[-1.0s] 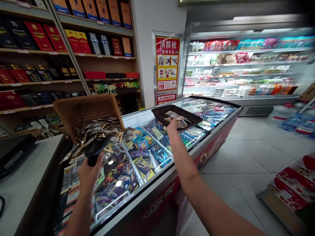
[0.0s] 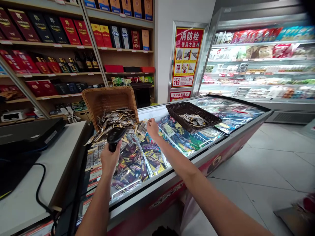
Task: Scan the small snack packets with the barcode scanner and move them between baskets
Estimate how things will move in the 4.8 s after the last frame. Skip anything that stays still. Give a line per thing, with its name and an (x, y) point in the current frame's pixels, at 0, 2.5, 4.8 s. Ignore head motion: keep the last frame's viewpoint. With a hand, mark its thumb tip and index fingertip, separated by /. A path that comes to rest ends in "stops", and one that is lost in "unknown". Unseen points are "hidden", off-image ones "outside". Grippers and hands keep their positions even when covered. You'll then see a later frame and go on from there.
black handheld barcode scanner: (115, 136) (131, 141) hidden
left hand: (121, 143)/(118, 147) (133, 148)/(127, 152) unknown

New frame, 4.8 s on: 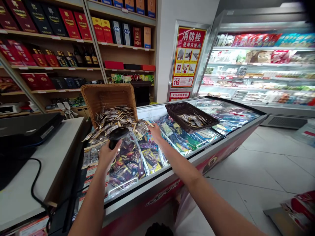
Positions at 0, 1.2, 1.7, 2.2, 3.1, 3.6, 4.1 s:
black handheld barcode scanner: hidden hidden (81, 136) (89, 135) (130, 140) (96, 145) (44, 153)
small clear snack packet: (146, 125) (173, 115) hidden hidden hidden hidden hidden
small clear snack packet: hidden hidden hidden (121, 138) (153, 126) (186, 107) hidden
right hand: (147, 126)/(149, 126) (175, 116)/(177, 116) (141, 132)/(141, 133) (118, 142)/(124, 137) (151, 123)/(153, 126) (186, 110)/(186, 109) (109, 146)/(109, 142)

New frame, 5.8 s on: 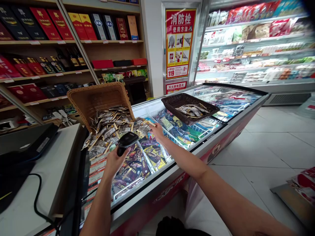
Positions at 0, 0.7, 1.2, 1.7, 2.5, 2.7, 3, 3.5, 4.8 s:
black handheld barcode scanner: (127, 141) (101, 139) (76, 145) (110, 138) (128, 142) (129, 141) (119, 138) hidden (128, 141)
small clear snack packet: hidden hidden (113, 128) (137, 125) (145, 124) (148, 123) (172, 107) hidden hidden
small clear snack packet: hidden hidden hidden hidden hidden hidden hidden (119, 136) (145, 123)
left hand: (129, 148)/(125, 153) (107, 143)/(106, 148) (87, 148)/(87, 152) (116, 143)/(115, 149) (131, 149)/(126, 154) (131, 149)/(126, 154) (122, 144)/(119, 150) unknown

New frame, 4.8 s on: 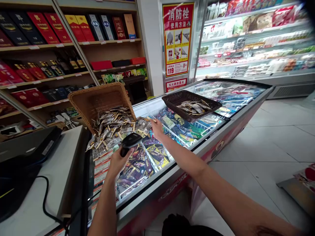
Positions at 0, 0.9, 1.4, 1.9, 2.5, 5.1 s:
black handheld barcode scanner: (130, 141) (122, 140) (57, 163) (54, 169) (102, 140) hidden
small clear snack packet: (146, 123) (165, 108) hidden hidden hidden hidden
small clear snack packet: hidden hidden hidden hidden (127, 128) (132, 125)
left hand: (133, 150)/(129, 153) (126, 145)/(123, 154) (75, 157)/(78, 156) (73, 162)/(78, 157) (109, 145)/(109, 147) unknown
right hand: (149, 118)/(151, 122) (171, 106)/(171, 107) (138, 125)/(138, 123) (84, 147)/(92, 145) (130, 122)/(133, 125) (128, 128)/(134, 126)

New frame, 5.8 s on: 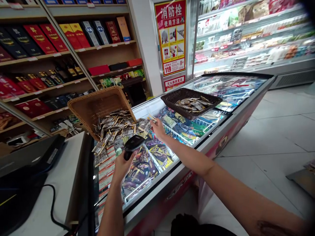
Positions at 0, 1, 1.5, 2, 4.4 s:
black handheld barcode scanner: (133, 144) (94, 159) (70, 168) (81, 155) (78, 159)
small clear snack packet: (150, 121) (172, 102) hidden hidden hidden
right hand: (150, 120)/(151, 121) (176, 101)/(177, 102) (121, 136)/(123, 136) (111, 144)/(114, 147) (104, 165)/(100, 163)

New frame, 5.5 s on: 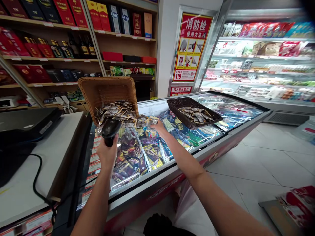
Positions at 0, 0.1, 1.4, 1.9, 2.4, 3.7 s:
black handheld barcode scanner: (111, 129) (118, 131) (131, 135) (120, 133) (125, 132) (126, 133)
small clear snack packet: (153, 121) (155, 121) (179, 105) hidden hidden hidden
left hand: (117, 135)/(114, 138) (121, 137)/(118, 140) (132, 142)/(126, 146) (123, 139)/(118, 144) (127, 140)/(121, 145) (129, 140)/(121, 146)
right hand: (149, 126)/(152, 122) (150, 123)/(152, 121) (180, 105)/(180, 105) (140, 122)/(147, 121) (151, 119)/(153, 118) (149, 117)/(152, 119)

